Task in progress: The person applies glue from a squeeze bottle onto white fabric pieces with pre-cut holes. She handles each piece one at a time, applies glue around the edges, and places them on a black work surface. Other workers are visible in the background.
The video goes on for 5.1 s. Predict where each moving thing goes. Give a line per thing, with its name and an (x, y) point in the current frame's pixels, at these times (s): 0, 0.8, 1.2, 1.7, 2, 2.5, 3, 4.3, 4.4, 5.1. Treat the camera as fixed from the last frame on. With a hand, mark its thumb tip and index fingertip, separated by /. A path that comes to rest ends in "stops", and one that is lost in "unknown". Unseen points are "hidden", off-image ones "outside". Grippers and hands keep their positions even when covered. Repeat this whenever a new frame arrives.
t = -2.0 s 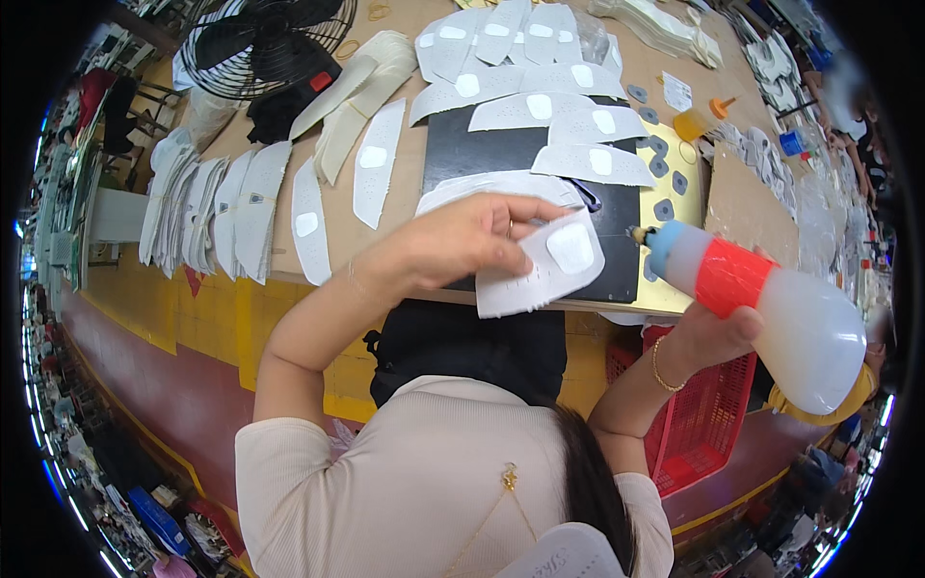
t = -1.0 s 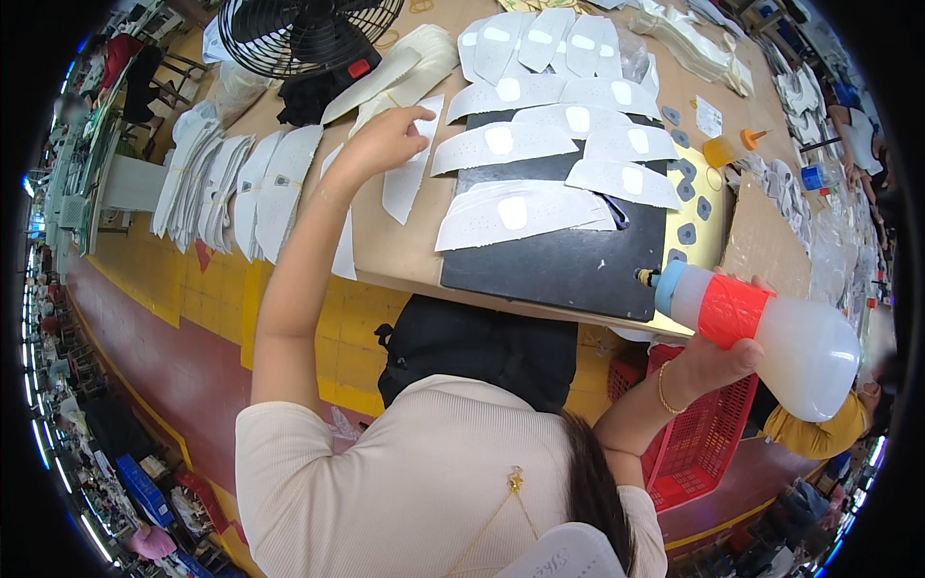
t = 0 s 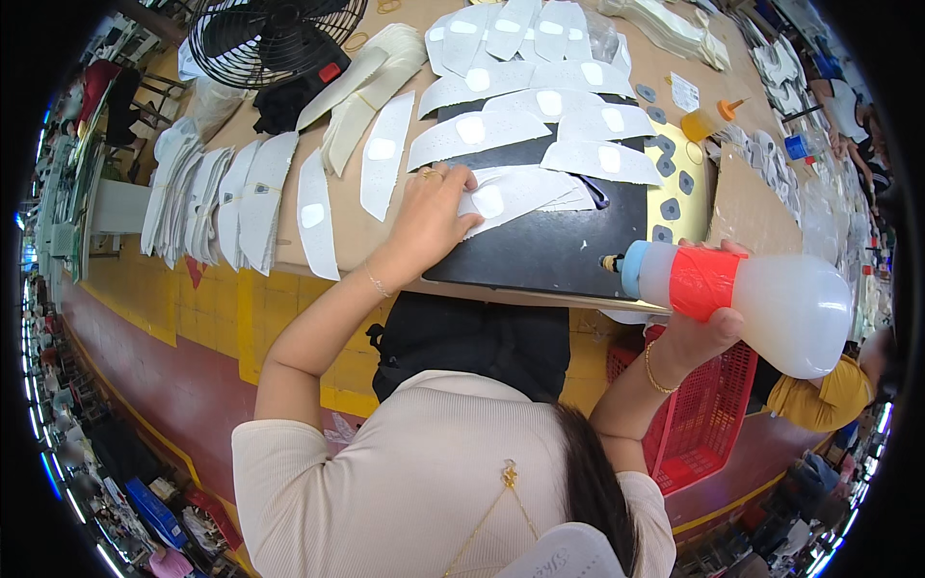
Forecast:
glue squeeze bottle with red band: (737, 293) (718, 271) (724, 267) (721, 273) (733, 280) (784, 310) (792, 356) (738, 293) (732, 292) (727, 264)
white perforated fabric piece: (494, 201) (537, 273) (544, 282) (549, 285) (551, 275) (573, 282) (611, 235) (598, 234) stops
white perforated fabric piece: hidden (504, 191) (504, 191) (504, 191) (504, 191) (504, 191) (504, 191) (536, 255) (547, 262) (550, 276)
left hand: (475, 214)/(469, 183) (550, 272)/(561, 250) (559, 287)/(578, 262) (563, 282)/(584, 263) (560, 271)/(585, 249) (571, 290)/(605, 255) (572, 220)/(585, 194) (548, 261)/(549, 227) (559, 273)/(564, 240) (559, 286)/(581, 257)
right hand: (734, 325)/(746, 242) (685, 290)/(705, 212) (671, 279)/(710, 213) (671, 291)/(718, 204) (680, 299)/(728, 217) (798, 342)/(799, 263) (803, 389)/(803, 314) (742, 325)/(752, 238) (720, 320)/(742, 234) (667, 285)/(729, 211)

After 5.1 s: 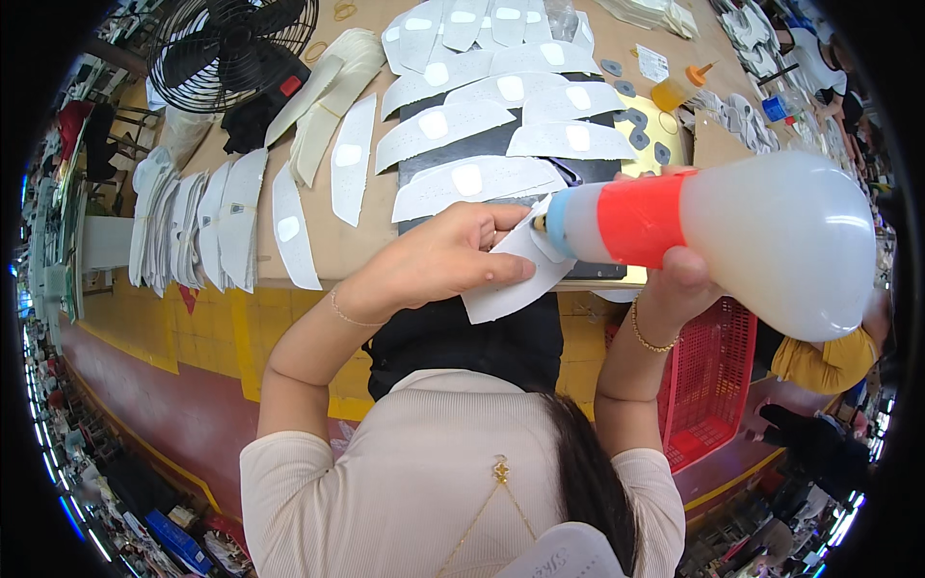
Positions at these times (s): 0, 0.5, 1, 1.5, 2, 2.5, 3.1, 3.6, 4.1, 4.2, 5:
glue squeeze bottle with red band: (705, 231) (714, 241) (758, 233) (741, 239) (735, 257) (749, 257) (702, 223) (699, 216) (683, 217) (687, 211) (751, 229)
white perforated fabric piece: (520, 263) (514, 254) (429, 218) (334, 217) stops
white perforated fabric piece: (470, 181) (470, 181) (470, 181) (470, 181) (470, 181) (474, 181) (461, 232) (483, 257) (485, 256) (488, 250) (466, 241)
left hand: (532, 272)/(553, 240) (528, 264)/(547, 221) (434, 241)/(441, 174) (337, 238)/(314, 215) (451, 195)/(436, 164) (458, 194)/(441, 167) (471, 239)/(487, 208) (501, 272)/(521, 228) (508, 259)/(528, 231) (502, 254)/(526, 229) (467, 256)/(492, 201)
right hand: (640, 260)/(703, 175) (688, 275)/(707, 174) (785, 286)/(744, 189) (774, 293)/(727, 194) (765, 318)/(725, 208) (775, 305)/(738, 209) (697, 251)/(706, 168) (652, 237)/(712, 168) (600, 237)/(678, 157) (599, 244)/(673, 157) (795, 307)/(738, 175)

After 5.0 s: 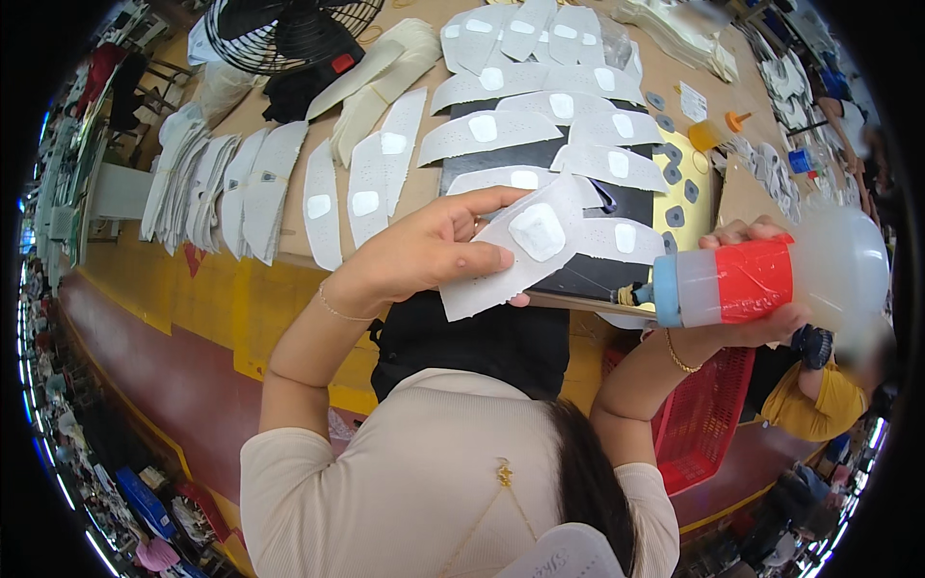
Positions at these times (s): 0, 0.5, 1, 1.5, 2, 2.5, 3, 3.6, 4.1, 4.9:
glue squeeze bottle with red band: (773, 277) (753, 256) (689, 222) (664, 210) (720, 225) (736, 238) (759, 294) (711, 242) (708, 234) (732, 255)
white perforated fabric piece: (520, 247) (454, 226) (468, 258) (469, 270) (313, 170) (313, 209) stops
white perforated fabric piece: (513, 181) (513, 181) (513, 181) (513, 181) (513, 181) (513, 181) (524, 189) (527, 237) (530, 258) (548, 241)
left hand: (517, 261)/(543, 212) (456, 247)/(477, 189) (477, 271)/(504, 217) (486, 273)/(514, 223) (316, 194)/(310, 154) (329, 237)/(316, 217) (514, 207)/(500, 176) (536, 259)/(544, 229) (545, 271)/(554, 243) (549, 248)/(562, 228)
right hand: (801, 353)/(769, 228) (769, 312)/(734, 196) (667, 257)/(702, 139) (622, 247)/(673, 134) (741, 264)/(710, 161) (752, 272)/(729, 181) (769, 327)/(748, 237) (669, 251)/(723, 201) (659, 240)/(691, 195) (684, 262)/(714, 196)

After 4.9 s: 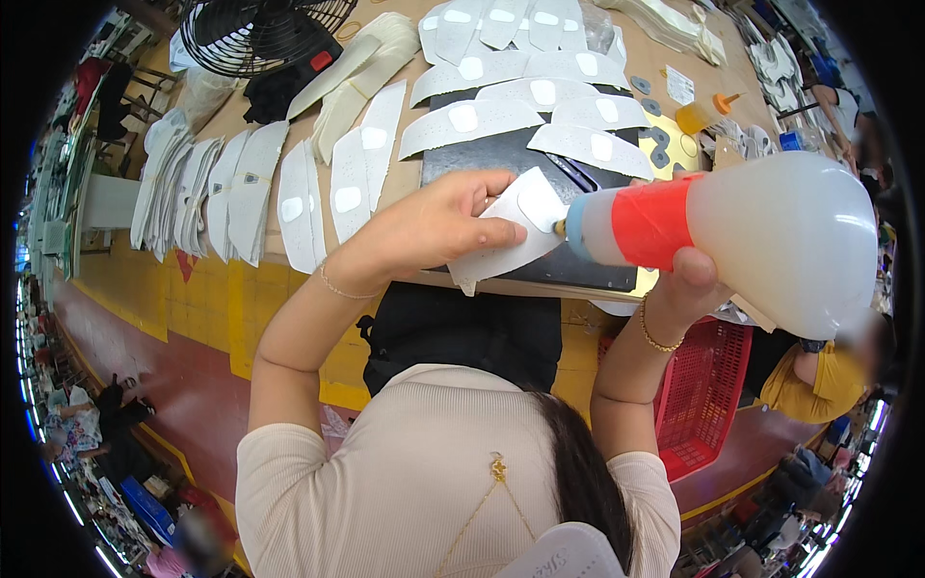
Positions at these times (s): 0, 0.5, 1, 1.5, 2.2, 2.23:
glue squeeze bottle with red band: (718, 234) (714, 219) (741, 250) (716, 169) (691, 74) (691, 78)
white perforated fabric piece: (517, 228) (525, 236) (554, 223) (525, 205) (484, 79) (480, 77)
left hand: (527, 236)/(540, 215) (530, 256)/(545, 223) (527, 253)/(541, 203) (521, 248)/(540, 199) (460, 203)/(489, 149) (462, 203)/(490, 145)
right hand: (666, 244)/(697, 174) (672, 241)/(700, 171) (752, 301)/(727, 182) (686, 190)/(711, 132) (688, 49)/(688, 47) (690, 58)/(690, 58)

